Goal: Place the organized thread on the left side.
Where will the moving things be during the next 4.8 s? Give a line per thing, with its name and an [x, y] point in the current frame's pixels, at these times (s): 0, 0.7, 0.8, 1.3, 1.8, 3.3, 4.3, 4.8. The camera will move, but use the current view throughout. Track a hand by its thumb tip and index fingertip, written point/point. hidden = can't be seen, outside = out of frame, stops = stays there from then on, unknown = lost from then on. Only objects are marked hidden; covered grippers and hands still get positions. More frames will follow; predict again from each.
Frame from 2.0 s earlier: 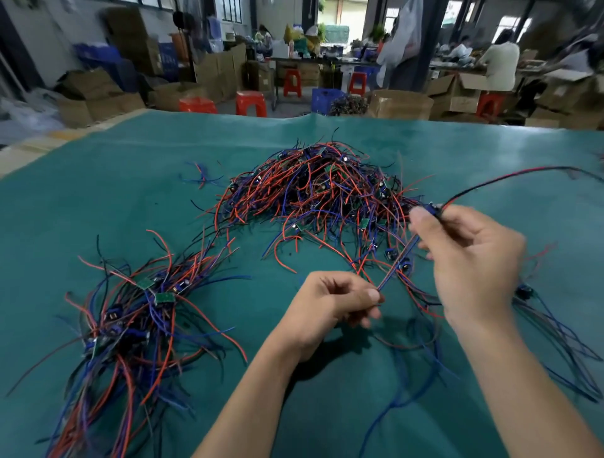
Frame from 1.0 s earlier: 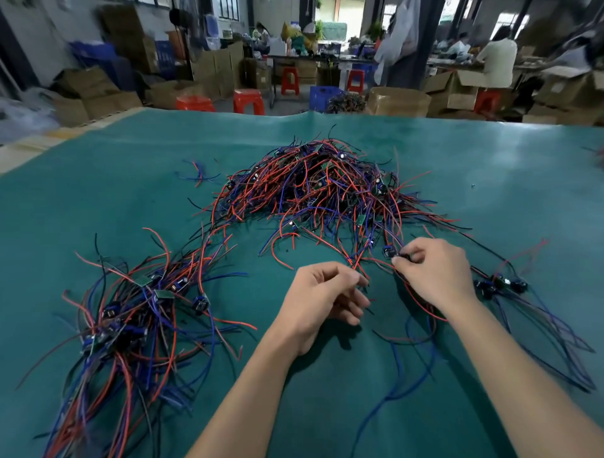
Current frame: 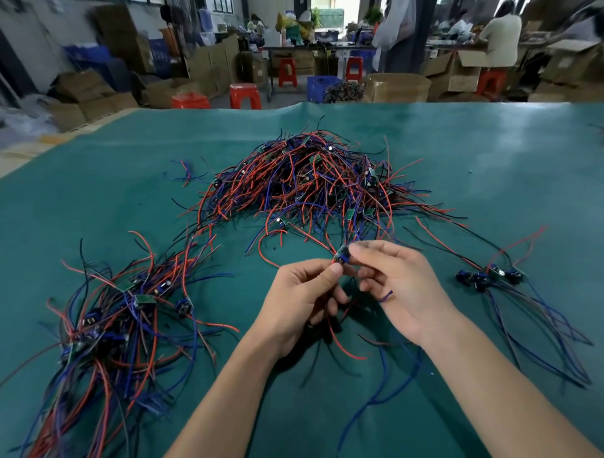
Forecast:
small circuit board with red, black and blue wires: [343, 255] [362, 270] [363, 275] [344, 248] [421, 209] [144, 302] stops
small circuit board with red, black and blue wires: hidden hidden hidden hidden hidden [363, 243] [392, 241] [351, 267]
loose red wire: hidden hidden hidden hidden hidden [391, 354] [353, 378] [353, 378]
left hand: [339, 269]/[351, 277] [352, 278]/[356, 300] [354, 280]/[358, 303] [339, 267]/[355, 273] [355, 286]/[365, 297] [345, 284]/[357, 278] [336, 266]/[339, 256] [350, 278]/[355, 290]
right hand: [352, 252]/[350, 251] [387, 229]/[395, 234] [414, 221]/[422, 223] [359, 240]/[352, 247] [434, 205]/[436, 204] [394, 247]/[389, 234] [399, 236]/[394, 223] [359, 258]/[362, 256]

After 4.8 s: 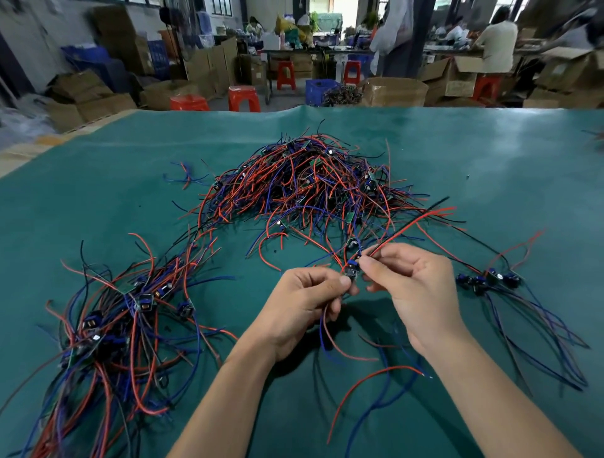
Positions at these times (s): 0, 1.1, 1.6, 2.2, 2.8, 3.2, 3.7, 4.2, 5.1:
small circuit board with red, black and blue wires: [352, 271] [358, 273] [482, 201] [180, 303] stops
small circuit board with red, black and blue wires: [353, 246] [353, 246] [353, 246] [373, 245] [394, 245] [336, 263] [342, 270] [344, 279] [363, 282]
left hand: [351, 282]/[356, 294] [352, 286]/[361, 293] [353, 288]/[362, 296] [348, 287]/[356, 290] [346, 282]/[346, 263] [340, 267]/[352, 273] [343, 273]/[355, 257] [354, 293]/[355, 274] [357, 296]/[358, 284]
right hand: [360, 262]/[363, 260] [357, 259]/[360, 275] [489, 190]/[485, 208] [312, 253]/[321, 244] [404, 257]/[401, 244] [350, 283]/[345, 265] [343, 277]/[354, 268] [348, 268]/[349, 272] [429, 226]/[429, 230]

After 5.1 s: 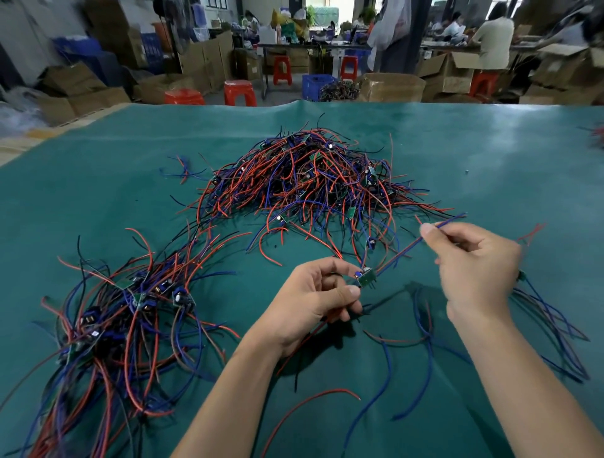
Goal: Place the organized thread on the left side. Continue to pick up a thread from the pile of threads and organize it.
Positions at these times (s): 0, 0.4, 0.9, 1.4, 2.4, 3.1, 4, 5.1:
small circuit board with red, black and blue wires: [365, 277] [348, 263] [365, 252] [518, 170] [203, 297] stops
small circuit board with red, black and blue wires: [371, 244] [371, 244] hidden hidden [394, 245] [365, 239] [342, 271] [365, 276]
left hand: [359, 291]/[360, 278] [344, 278]/[347, 264] [356, 281]/[361, 279] [358, 297]/[367, 299] [347, 283]/[354, 276] [337, 260]/[353, 269] [338, 270]/[360, 263] [356, 279]/[362, 296]
right hand: [431, 220]/[432, 224] [448, 221]/[438, 231] [363, 252]/[362, 246] [512, 170]/[516, 170] [392, 256]/[385, 241] [369, 247]/[369, 237] [345, 265]/[340, 256] [419, 218]/[418, 237]

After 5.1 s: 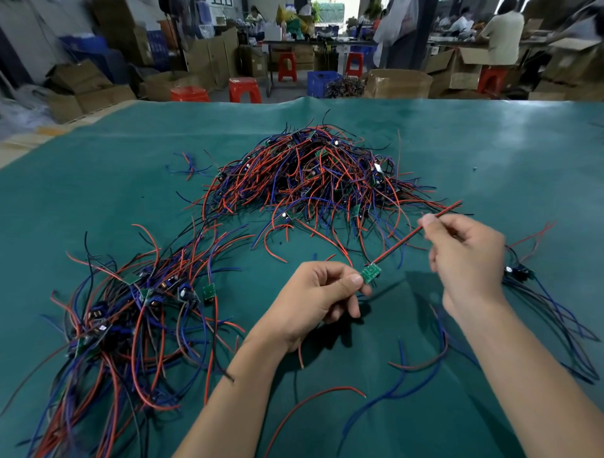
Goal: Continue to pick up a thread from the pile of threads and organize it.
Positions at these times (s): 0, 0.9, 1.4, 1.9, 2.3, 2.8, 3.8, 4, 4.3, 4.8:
small circuit board with red, black and blue wires: [371, 273] [394, 226] [270, 150] [172, 266] stops
small circuit board with red, black and blue wires: hidden hidden hidden hidden [388, 241] [354, 253] [354, 260] [358, 253] [357, 255] [371, 266]
left hand: [361, 276]/[367, 293] [355, 274]/[367, 281] [357, 286]/[366, 286] [350, 276]/[362, 281] [347, 275]/[359, 275] [345, 265]/[356, 266] [366, 275]/[366, 288] [361, 267]/[367, 278] [352, 264]/[364, 279] [366, 276]/[371, 294]
right hand: [426, 215]/[425, 235] [386, 229]/[390, 220] [255, 153]/[264, 176] [363, 238]/[367, 228] [382, 249]/[381, 249] [345, 331]/[335, 335] [360, 260]/[364, 253] [369, 252]/[370, 251] [370, 248]/[364, 250] [447, 218]/[444, 234]

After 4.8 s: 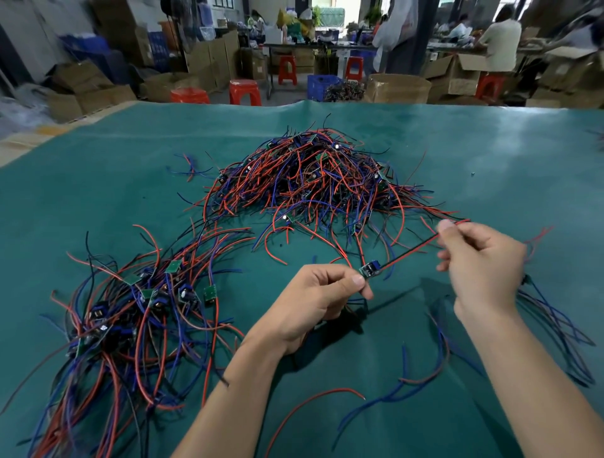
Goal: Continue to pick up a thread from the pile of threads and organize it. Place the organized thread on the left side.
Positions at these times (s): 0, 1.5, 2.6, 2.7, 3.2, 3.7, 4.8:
small circuit board with red, black and blue wires: [370, 269] [186, 296] stops
small circuit board with red, black and blue wires: hidden hidden [351, 267] [347, 266] [359, 274] [362, 281] [545, 206]
left hand: [366, 279]/[370, 296] [355, 286]/[368, 291] [354, 270]/[362, 275] [350, 270]/[359, 274] [356, 270]/[371, 286] [354, 274]/[376, 293] [359, 286]/[372, 299]
right hand: [446, 223]/[442, 238] [203, 199]/[252, 227] [352, 289]/[344, 263] [348, 285]/[343, 258] [358, 259]/[360, 262] [450, 226]/[454, 231] [534, 190]/[521, 212]

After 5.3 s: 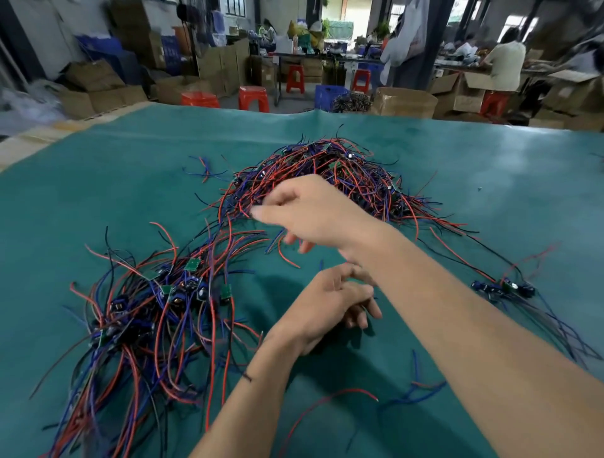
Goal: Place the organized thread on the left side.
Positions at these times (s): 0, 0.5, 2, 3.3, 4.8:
small circuit board with red, black and blue wires: hidden hidden [364, 253] [390, 280] [318, 127]
small circuit board with red, black and blue wires: hidden hidden [379, 294] [393, 290] [393, 290]
left hand: [371, 296]/[377, 294] [368, 291]/[374, 283] [351, 276]/[354, 274] [379, 280]/[380, 297] [364, 278]/[373, 288]
right hand: [252, 212]/[267, 225] [368, 234]/[380, 242] [427, 262]/[432, 253] [404, 250]/[421, 237] [310, 120]/[310, 147]

